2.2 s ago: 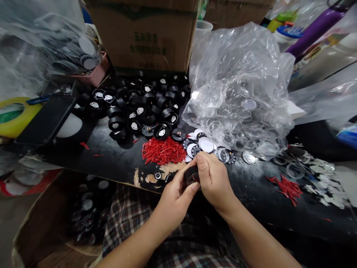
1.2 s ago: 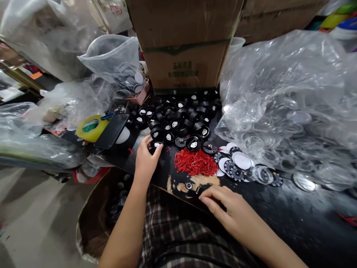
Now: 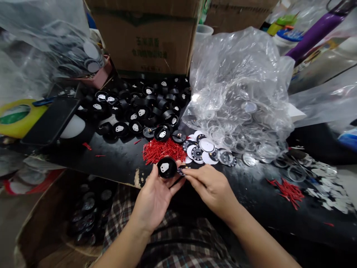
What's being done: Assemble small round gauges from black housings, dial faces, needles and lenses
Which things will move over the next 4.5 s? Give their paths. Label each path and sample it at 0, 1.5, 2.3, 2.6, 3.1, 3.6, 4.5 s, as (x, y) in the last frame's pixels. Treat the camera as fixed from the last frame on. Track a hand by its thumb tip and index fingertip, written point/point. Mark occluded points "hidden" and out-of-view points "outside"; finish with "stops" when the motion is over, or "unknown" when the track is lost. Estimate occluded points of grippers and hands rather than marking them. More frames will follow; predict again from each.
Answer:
black round gauge housing: (167, 168) (163, 179) (169, 169) (170, 172) (171, 175) (172, 177) (177, 170)
black printed dial face: (182, 170) (166, 178) (173, 168) (174, 170) hidden hidden (176, 170)
left hand: (157, 164)/(172, 162) (166, 178)/(167, 171) (172, 171)/(172, 160) (175, 176)/(175, 166) (175, 181)/(176, 168) (175, 185)/(174, 167) (172, 175)/(173, 164)
right hand: (190, 175)/(183, 171) (185, 160)/(187, 164) (179, 174)/(177, 179) (181, 175)/(181, 182) (181, 180)/(183, 191) (181, 181)/(179, 189) (184, 172)/(182, 178)

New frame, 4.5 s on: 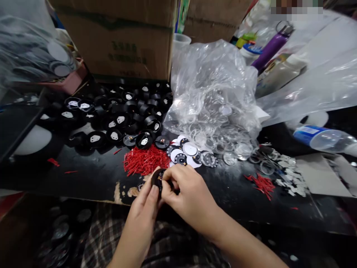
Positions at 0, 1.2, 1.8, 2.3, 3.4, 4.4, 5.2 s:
black round gauge housing: (160, 180) (170, 187) hidden hidden hidden hidden hidden
black round gauge housing: (144, 141) (144, 141) (144, 141) (131, 138) (161, 178) (142, 187) (148, 184)
black printed dial face: (161, 179) (171, 188) hidden hidden hidden hidden hidden
black printed dial face: hidden hidden hidden (197, 158) (164, 177) (143, 186) (149, 184)
small red gauge needle: (161, 178) (171, 186) hidden hidden hidden hidden hidden
left hand: (157, 185)/(158, 172) (173, 187)/(173, 169) (101, 195)/(94, 174) (139, 148)/(128, 129) (156, 178)/(160, 166) (143, 185)/(145, 176) (145, 186)/(149, 176)
right hand: (169, 180)/(167, 187) (170, 165)/(173, 178) (153, 183)/(152, 190) (188, 160)/(187, 154) (169, 173)/(169, 172) (163, 171)/(164, 172) (168, 176)/(171, 176)

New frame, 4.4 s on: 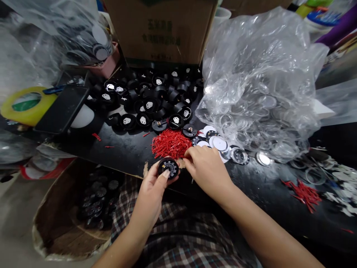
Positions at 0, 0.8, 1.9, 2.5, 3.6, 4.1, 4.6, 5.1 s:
black round gauge housing: (168, 169) (173, 168) (172, 170) (181, 165) (186, 165) (196, 168) (184, 159) (193, 176)
black printed dial face: (168, 169) (175, 168) (173, 170) (183, 164) hidden (197, 168) (185, 157) hidden
small red gauge needle: hidden hidden (186, 165) (183, 169) hidden (196, 168) hidden hidden
clear round lens: hidden hidden hidden hidden hidden (231, 128) (185, 157) (194, 176)
left hand: (169, 168)/(171, 160) (172, 168)/(175, 161) (170, 168)/(173, 159) (184, 169)/(183, 155) (184, 170)/(183, 158) (188, 164)/(191, 156) (180, 156)/(189, 154) (200, 185)/(200, 161)
right hand: (187, 158)/(187, 159) (190, 164)/(193, 165) (192, 168)/(190, 166) (190, 171)/(189, 177) (193, 167)/(190, 172) (232, 129)/(228, 119) (191, 169)/(184, 156) (197, 153)/(198, 171)

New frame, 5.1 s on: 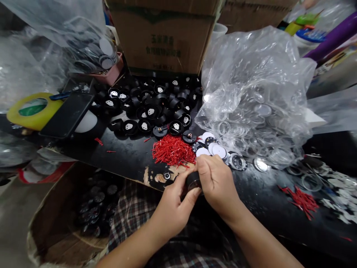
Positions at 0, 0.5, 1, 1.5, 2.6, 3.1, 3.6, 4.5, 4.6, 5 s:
black round gauge housing: (130, 127) (130, 127) (130, 136) (183, 181) (184, 169) (186, 176) (179, 189) (168, 178) (170, 177) (178, 172)
black printed dial face: hidden hidden hidden hidden (187, 169) (188, 176) (180, 189) (168, 178) (170, 177) (179, 171)
left hand: (199, 189)/(200, 166) (119, 187)/(115, 171) (140, 146)/(131, 125) (184, 179)/(182, 168) (177, 168)/(182, 158) (185, 177)/(188, 164) (181, 192)/(183, 178) (166, 178)/(167, 164) unknown
right hand: (197, 158)/(197, 176) (177, 172)/(174, 179) (174, 178)/(172, 180) (202, 172)/(202, 171) (193, 163)/(190, 162) (191, 169)/(194, 171) (194, 183)/(189, 182) (184, 176)/(185, 180) stops

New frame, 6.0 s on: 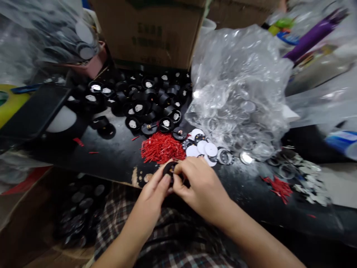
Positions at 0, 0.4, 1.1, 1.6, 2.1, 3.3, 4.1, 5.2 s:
black round gauge housing: (172, 172) (176, 170) (183, 171) (179, 179) hidden hidden hidden hidden
black round gauge housing: (99, 123) (99, 123) (99, 123) (99, 123) (99, 123) (170, 174) (175, 170) (160, 174)
black printed dial face: (173, 170) (178, 170) (183, 171) hidden hidden hidden hidden hidden
black printed dial face: hidden hidden hidden hidden hidden (214, 152) (176, 169) (161, 174)
clear round lens: hidden (226, 153) (184, 170) (181, 179) hidden hidden hidden hidden
left hand: (169, 174)/(173, 162) (175, 174)/(174, 158) (180, 166)/(186, 160) (185, 183)/(185, 163) (92, 151)/(82, 137) (163, 169)/(172, 165) (169, 170)/(173, 158) (159, 173)/(161, 165)
right hand: (178, 172)/(176, 178) (219, 142)/(216, 144) (191, 168)/(182, 155) (182, 157)/(181, 174) (154, 184)/(158, 193) (222, 147)/(212, 140) (182, 168)/(173, 160) (177, 166)/(179, 170)

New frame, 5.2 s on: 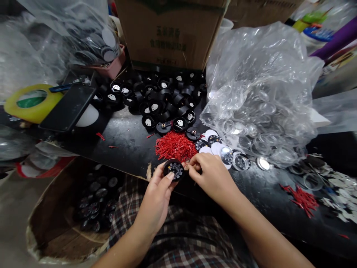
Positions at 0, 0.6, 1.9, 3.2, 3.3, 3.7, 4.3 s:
black round gauge housing: (173, 170) (183, 165) (185, 169) (198, 164) (190, 163) (190, 166) (187, 162)
black printed dial face: (175, 170) (184, 164) (188, 168) (198, 164) (190, 162) (191, 166) (189, 162)
clear round lens: hidden hidden hidden (199, 162) (190, 161) (191, 166) (200, 163)
left hand: (174, 170)/(174, 162) (183, 168)/(182, 156) (189, 172)/(189, 158) (191, 161)/(198, 159) (186, 159)/(193, 158) (185, 163)/(191, 158) (183, 162)/(190, 159)
right hand: (189, 164)/(191, 169) (189, 170)/(189, 176) (195, 173)/(191, 173) (210, 164)/(203, 150) (196, 173)/(191, 154) (194, 182)/(195, 153) (206, 162)/(201, 157)

